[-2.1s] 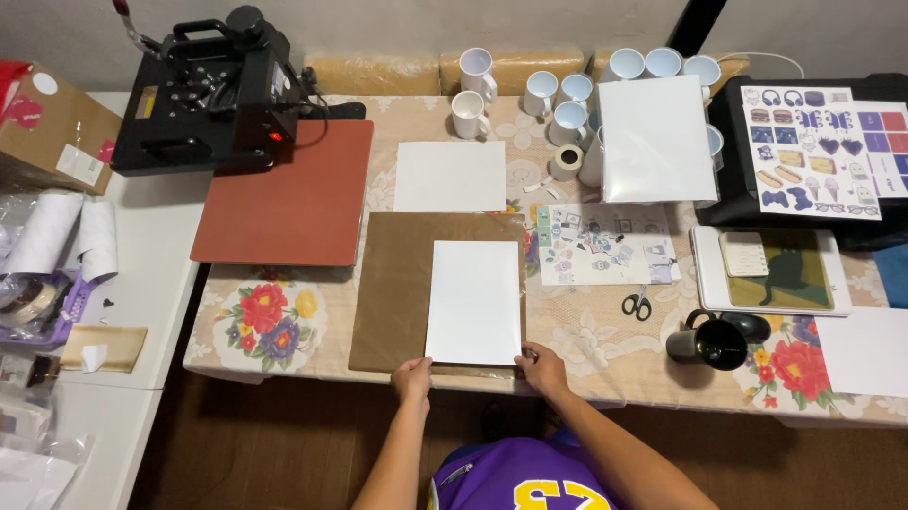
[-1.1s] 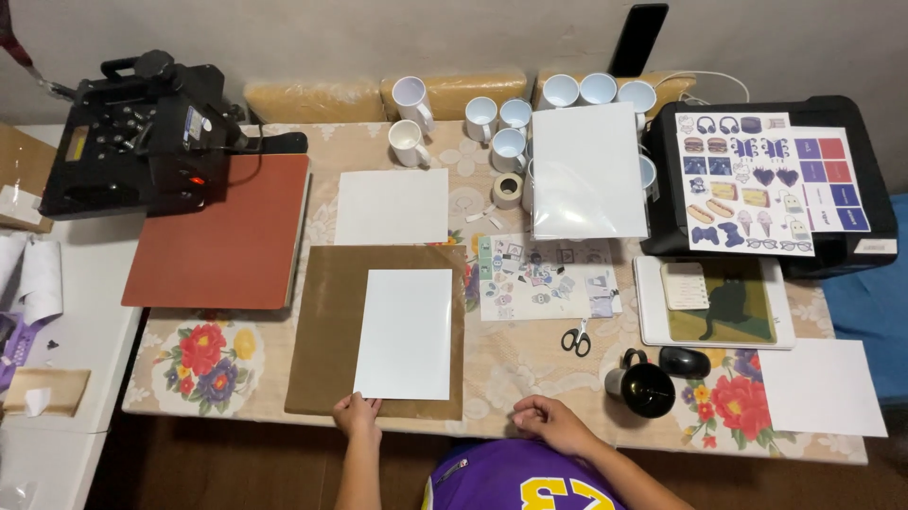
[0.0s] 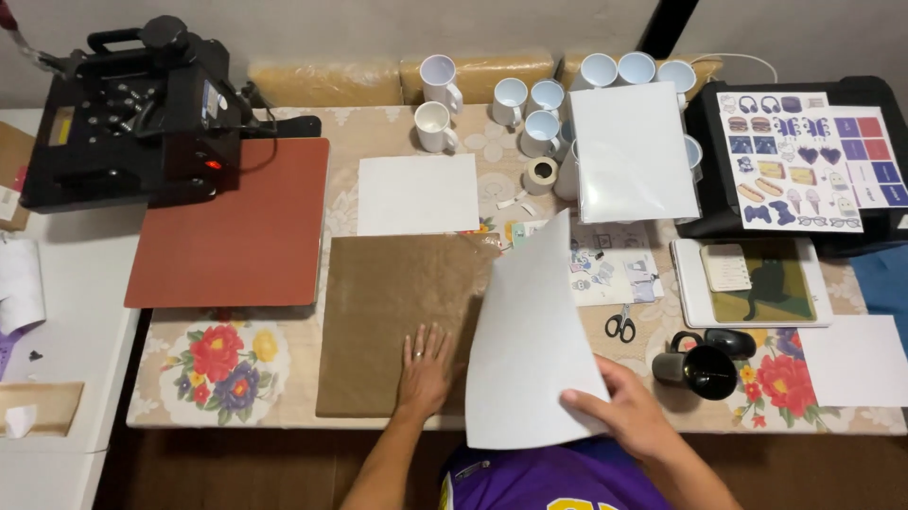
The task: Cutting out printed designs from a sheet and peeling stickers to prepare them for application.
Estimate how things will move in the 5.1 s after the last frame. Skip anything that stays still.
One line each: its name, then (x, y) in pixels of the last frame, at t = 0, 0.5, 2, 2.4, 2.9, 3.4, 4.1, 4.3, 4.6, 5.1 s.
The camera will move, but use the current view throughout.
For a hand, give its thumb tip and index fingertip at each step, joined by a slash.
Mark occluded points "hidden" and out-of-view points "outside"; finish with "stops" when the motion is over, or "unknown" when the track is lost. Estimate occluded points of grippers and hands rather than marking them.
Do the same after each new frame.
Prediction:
blank glossy white sheet: (532, 347) (617, 384) (453, 334) stops
printed sheet with headphone, burger and heart designs: (787, 160) (787, 160) (787, 160) (787, 160) (787, 160) (777, 157) (820, 139) (770, 152) (656, 248) (469, 351)
left hand: (458, 365)/(451, 332) (463, 295)/(435, 258) (399, 381)/(384, 365) (416, 389)/(402, 375) (446, 380)/(418, 363) (570, 376)/(549, 353) (615, 358)/(598, 344) (636, 341)/(633, 336) (618, 383)/(627, 383) (519, 350)/(542, 357)
right hand: (564, 395)/(553, 368) (659, 477)/(666, 440) (488, 384)/(508, 358) (561, 428)/(562, 400) (730, 362)/(716, 343) (789, 236)/(796, 213) (879, 156)/(884, 152) (819, 216)/(814, 207) (709, 332)/(682, 318) (505, 442)/(487, 422)

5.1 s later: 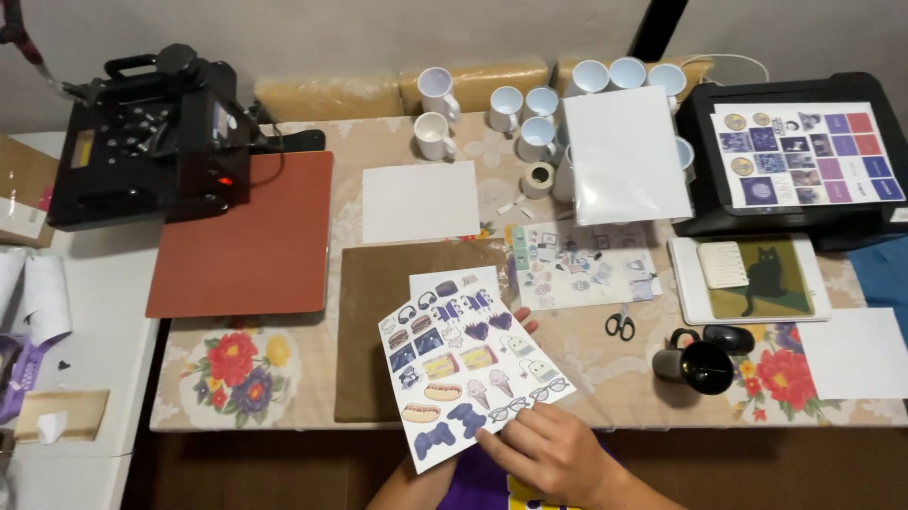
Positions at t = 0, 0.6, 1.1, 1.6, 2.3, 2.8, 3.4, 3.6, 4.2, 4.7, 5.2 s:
printed sheet with headphone, burger and heart designs: (465, 361) (394, 289) (412, 280) (406, 278) (381, 271) (450, 305) (457, 336) stops
left hand: (514, 358)/(537, 364) (449, 226)/(486, 237) (436, 232)/(489, 228) (432, 231)/(485, 224) (383, 259)/(433, 249) (394, 305)/(396, 305) (414, 317)/(412, 319) (413, 321)/(407, 324) (420, 324)/(404, 329) (425, 321)/(406, 329) (428, 317)/(418, 328)
right hand: (496, 450)/(480, 431) (429, 419)/(421, 412) (423, 416)/(416, 409) (424, 411)/(421, 405) (480, 371)/(484, 369) (487, 381)/(496, 388) (495, 377)/(512, 364) (487, 367)/(504, 354) (488, 358)/(503, 353) stops

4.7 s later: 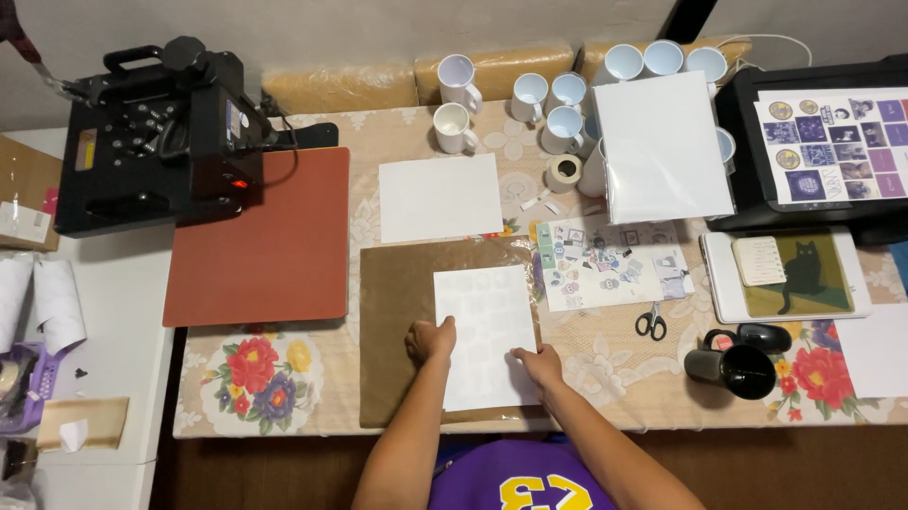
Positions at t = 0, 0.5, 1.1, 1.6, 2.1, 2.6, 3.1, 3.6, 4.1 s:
printed sheet with headphone, burger and heart designs: (487, 337) (487, 337) (495, 336) (492, 336) (499, 334) (502, 331) (484, 313) (482, 322) (472, 334)
left hand: (451, 319)/(431, 327) (456, 317)/(445, 327) (466, 314)/(452, 326) (460, 316)/(430, 319) (478, 317)/(454, 323) (471, 313)/(446, 318) (454, 317)/(438, 298) (452, 331)/(441, 315) (437, 340)/(426, 327)
right hand: (510, 353)/(526, 352) (510, 355)/(525, 352) (517, 356)/(539, 346) (518, 354)/(537, 348) (525, 353)/(541, 349) (531, 344)/(536, 331) (540, 342)/(538, 335) (526, 341)/(533, 327) (520, 366)/(533, 336)

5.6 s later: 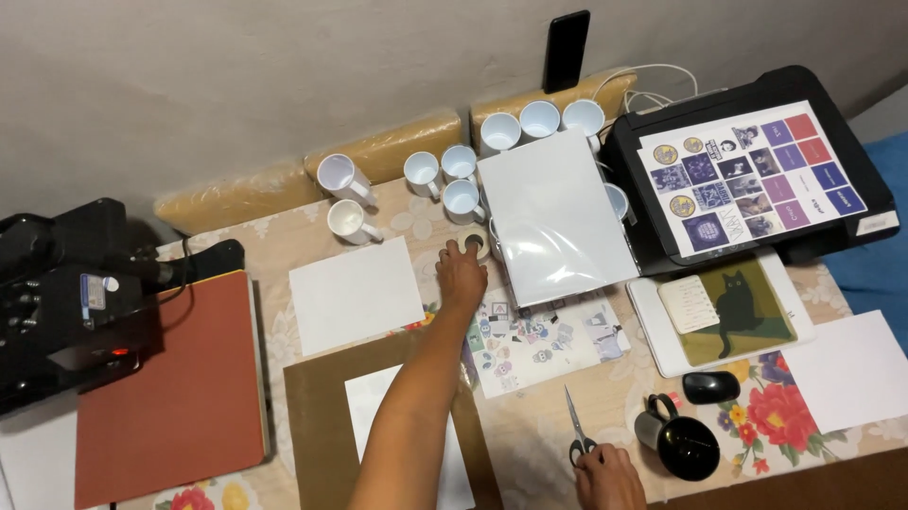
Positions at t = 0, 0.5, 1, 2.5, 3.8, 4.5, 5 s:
roll of white sticker labels: (472, 244) (454, 232) (418, 311) (350, 476) (376, 459) (379, 474) (368, 479)
black-handled scissors: (579, 432) (577, 427) (560, 462) (560, 462) (560, 462) (569, 450) (565, 455)
left hand: (481, 267)/(473, 247) (470, 241)/(459, 238) (404, 326)/(417, 312) (379, 451)/(379, 448) (397, 450)/(385, 439) (406, 410)/(409, 396) (382, 401)/(388, 388)
right hand: (578, 473)/(578, 468) (568, 456)/(568, 448) (457, 383)/(473, 329) (422, 459)/(437, 437) (442, 443)/(453, 414) (574, 464)/(586, 448) (570, 470)/(587, 454)

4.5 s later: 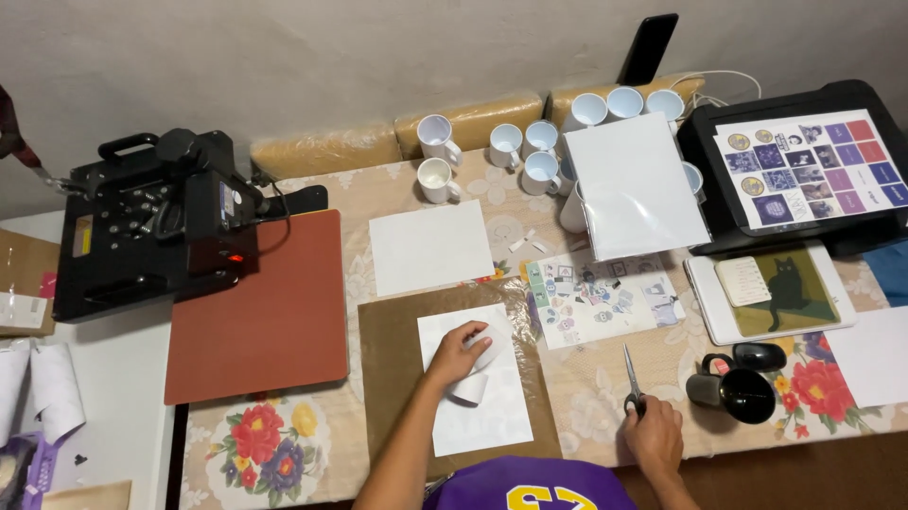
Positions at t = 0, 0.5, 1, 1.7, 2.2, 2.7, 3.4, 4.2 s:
black-handled scissors: (634, 390) (631, 393) (549, 395) (517, 357) (519, 357) (518, 356) (519, 359) (524, 348)
left hand: (490, 338)/(490, 328) (475, 323)/(479, 314) (479, 323)/(481, 308) (486, 333)/(483, 316) stops
right hand: (631, 409)/(642, 398) (629, 414)/(643, 403) (546, 405)/(542, 386) (522, 375)/(514, 361) (524, 373)/(516, 358) (520, 376)/(517, 360) (519, 379)/(518, 361) (518, 360)/(520, 345)

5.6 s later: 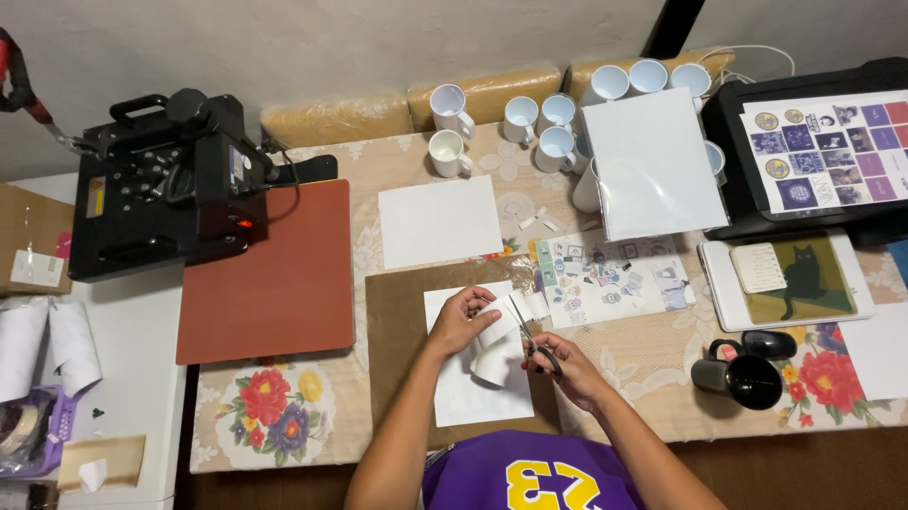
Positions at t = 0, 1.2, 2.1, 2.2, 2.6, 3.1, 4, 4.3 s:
black-handled scissors: (531, 337) (527, 339) (526, 335) (534, 334) (535, 323) (552, 333) (530, 344) (531, 345)
right hand: (530, 351)/(523, 344) (524, 357)/(523, 345) (524, 358)/(527, 346) (527, 353)/(528, 342) (518, 337)/(536, 318) (537, 345)/(552, 328) (529, 359)/(527, 354) (530, 357)/(527, 353)

